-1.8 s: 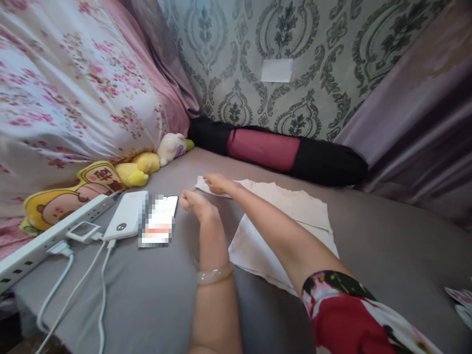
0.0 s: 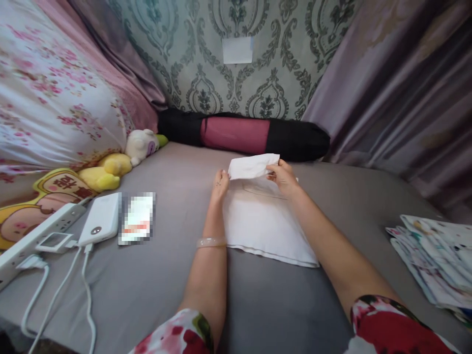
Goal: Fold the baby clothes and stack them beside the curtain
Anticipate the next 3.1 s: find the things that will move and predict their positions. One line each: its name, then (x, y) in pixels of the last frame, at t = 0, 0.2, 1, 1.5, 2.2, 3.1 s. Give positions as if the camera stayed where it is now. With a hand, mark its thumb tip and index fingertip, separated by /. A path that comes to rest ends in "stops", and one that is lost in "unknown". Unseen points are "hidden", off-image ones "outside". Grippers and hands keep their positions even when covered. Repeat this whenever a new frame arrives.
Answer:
left hand: (225, 171)/(226, 170) (236, 182)/(234, 173) (229, 180)/(228, 174) (223, 181)/(223, 180) (251, 180)/(251, 175) (253, 180)/(249, 172)
right hand: (267, 167)/(268, 163) (275, 169)/(275, 170) (247, 184)/(245, 178) (228, 178)/(227, 172) (258, 185)/(258, 176) (268, 181)/(270, 173)

